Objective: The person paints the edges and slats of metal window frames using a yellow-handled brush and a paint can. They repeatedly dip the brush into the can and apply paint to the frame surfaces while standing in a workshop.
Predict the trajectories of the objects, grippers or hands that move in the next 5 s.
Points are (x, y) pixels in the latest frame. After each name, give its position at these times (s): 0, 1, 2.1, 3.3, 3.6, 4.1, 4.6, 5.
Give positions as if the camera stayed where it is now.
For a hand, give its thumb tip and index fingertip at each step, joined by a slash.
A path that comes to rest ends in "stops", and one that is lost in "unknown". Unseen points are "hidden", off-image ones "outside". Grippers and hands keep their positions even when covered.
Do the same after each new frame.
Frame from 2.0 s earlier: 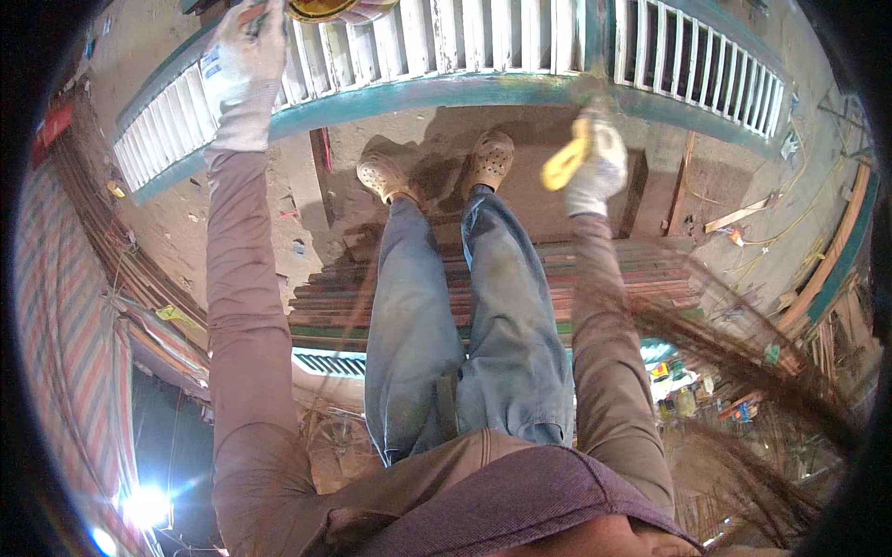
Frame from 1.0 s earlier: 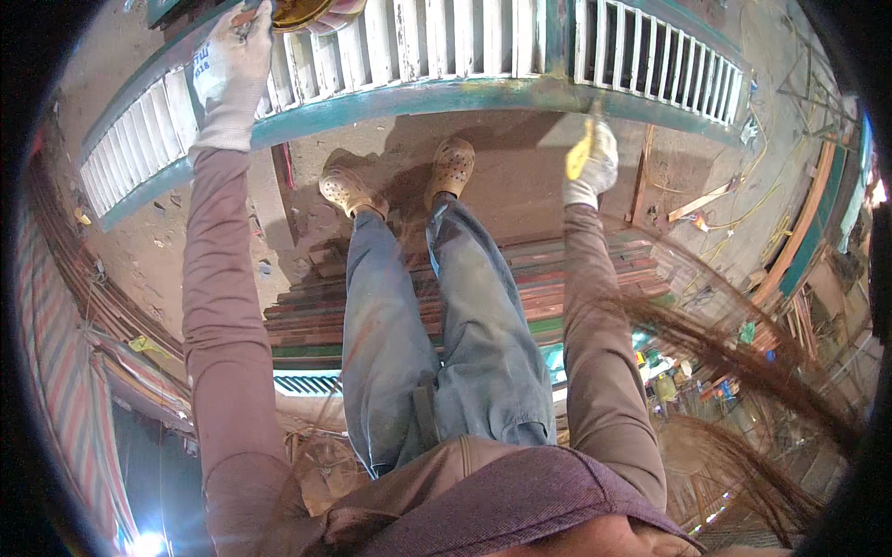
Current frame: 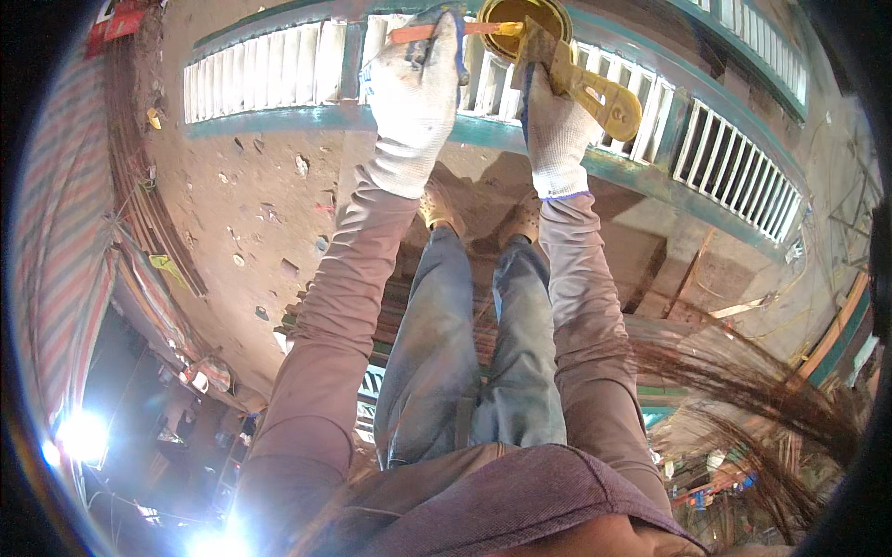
yellow-handled scraper: (585, 86) (582, 220) (603, 242) (556, 233) (553, 215) (585, 219) (556, 226) (524, 227)
left hand: (446, 38)/(435, 17) (457, 264)/(439, 240) (454, 304)/(454, 286) stops
right hand: (531, 65)/(544, 60) (589, 196)/(581, 173) (606, 215)/(604, 193) (561, 203)/(557, 182) (560, 191)/(550, 169) (588, 188)/(582, 167) (553, 195)/(547, 172) (528, 198)/(518, 175)

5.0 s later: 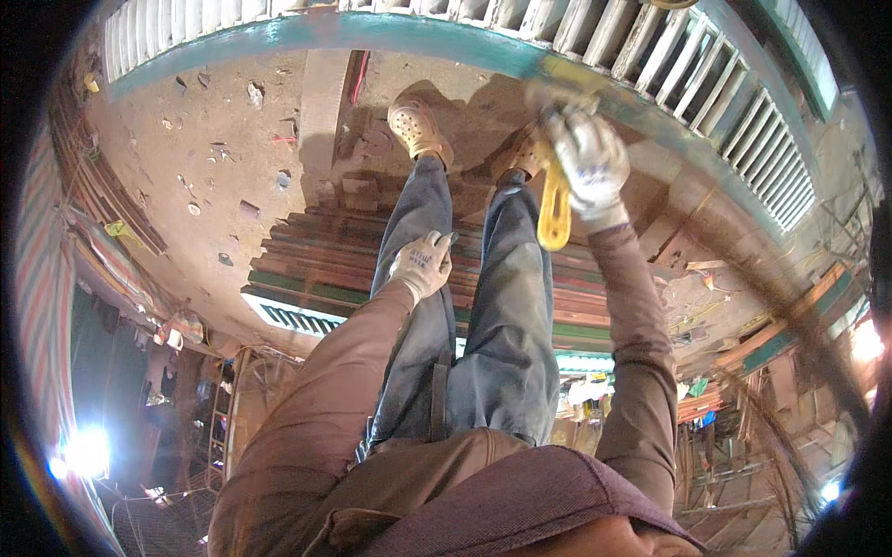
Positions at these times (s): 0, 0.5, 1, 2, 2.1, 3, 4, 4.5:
yellow-handled scraper: (553, 184) (537, 191) (613, 170) (482, 170) (484, 176) (510, 161) (491, 146) (449, 164)
right hand: (558, 147)/(552, 119) (548, 153)/(543, 121) (611, 146)/(628, 123) (505, 124)/(494, 99) (505, 139)/(495, 112) (510, 119)/(512, 87) (486, 96)/(481, 68) (447, 113)/(433, 84)

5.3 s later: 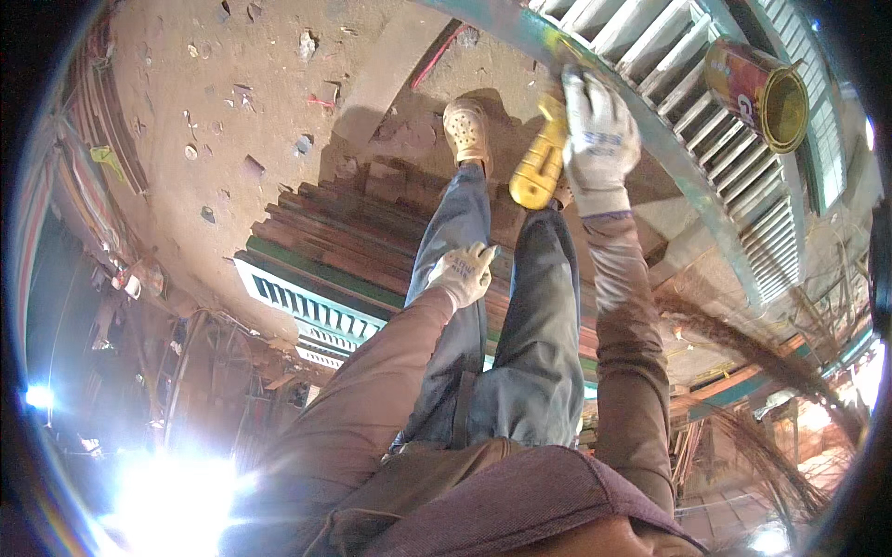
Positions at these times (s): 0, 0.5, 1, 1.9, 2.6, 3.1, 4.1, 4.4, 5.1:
yellow-handled scraper: (544, 150) (580, 158) (581, 175) (484, 148) (514, 151) (509, 113) (457, 63) (453, 50) (411, 93)
left hand: (485, 272)/(491, 250) (484, 271)/(491, 249) (485, 268)/(491, 249) (488, 274)/(492, 250) (483, 264)/(488, 240) (472, 241)/(479, 215) unknown
right hand: (576, 109)/(571, 76) (599, 119)/(598, 92) (603, 142)/(615, 115) (515, 101)/(500, 71) (536, 114)/(516, 80) (535, 84)/(523, 40) (484, 54)/(517, 42) (486, 49)/(522, 40) (453, 78)/(479, 58)

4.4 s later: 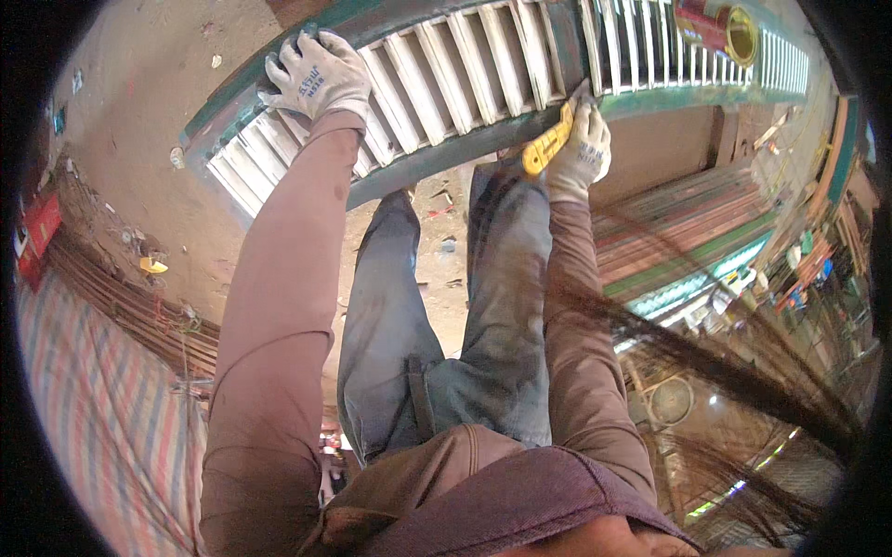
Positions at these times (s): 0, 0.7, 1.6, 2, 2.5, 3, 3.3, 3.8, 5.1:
yellow-handled scraper: (553, 136) (555, 179) (506, 109) (519, 112) (510, 97) (511, 144) (519, 165) (497, 90) (513, 99)
left hand: (324, 37)/(308, 34) (314, 44)/(294, 41) (306, 52)/(287, 51) (304, 53)/(288, 52) (299, 50)/(275, 52) (295, 51)/(274, 50) (300, 51)/(281, 50) (306, 50)/(289, 49) (310, 52)/(294, 50)
right hand: (568, 121)/(583, 101) (565, 151)/(569, 129) (534, 99)/(548, 77) (550, 90)/(562, 73) (546, 87)/(563, 68) (536, 111)/(545, 98) (541, 138)/(550, 121) (531, 82)/(545, 60) (538, 84)/(550, 63)

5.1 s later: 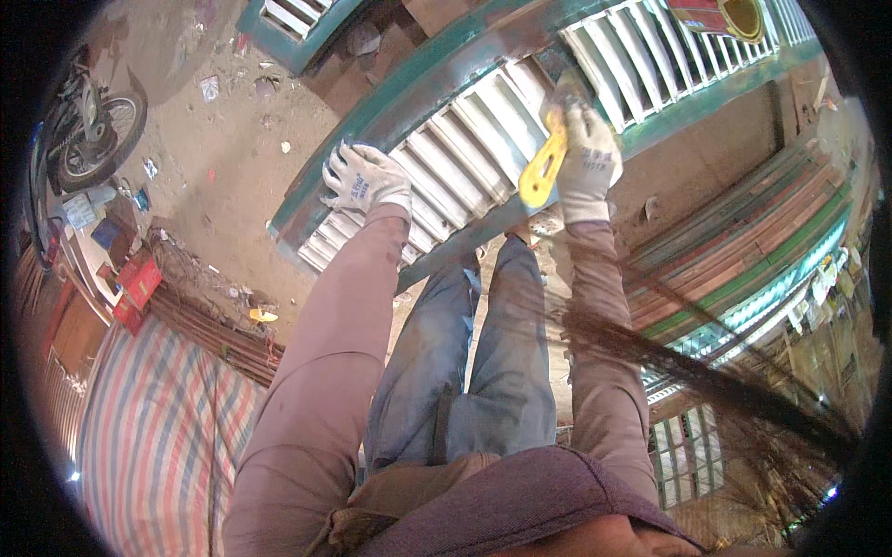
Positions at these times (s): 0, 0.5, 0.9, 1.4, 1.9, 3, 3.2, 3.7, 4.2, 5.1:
yellow-handled scraper: (546, 153) (508, 123) (535, 116) (547, 168) (546, 124) (529, 96) (533, 126) (537, 108) (543, 123) (558, 103)
right hand: (567, 132)/(571, 107) (538, 92)/(536, 73) (557, 95)/(565, 66) (561, 141)/(570, 113) (568, 105)/(576, 76) (552, 80)/(555, 53) (549, 96)/(544, 69) (555, 88)/(564, 64) (555, 102)/(561, 75) (565, 94)/(574, 63)

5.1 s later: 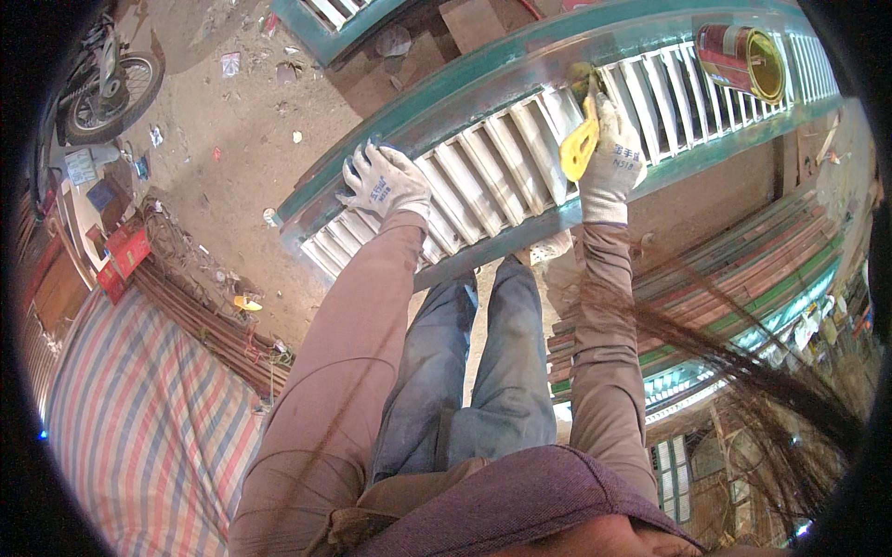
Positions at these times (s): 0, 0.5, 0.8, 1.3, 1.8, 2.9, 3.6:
yellow-handled scraper: (583, 136) (586, 147) (577, 135) (578, 136) (575, 132) (585, 142) (584, 115)

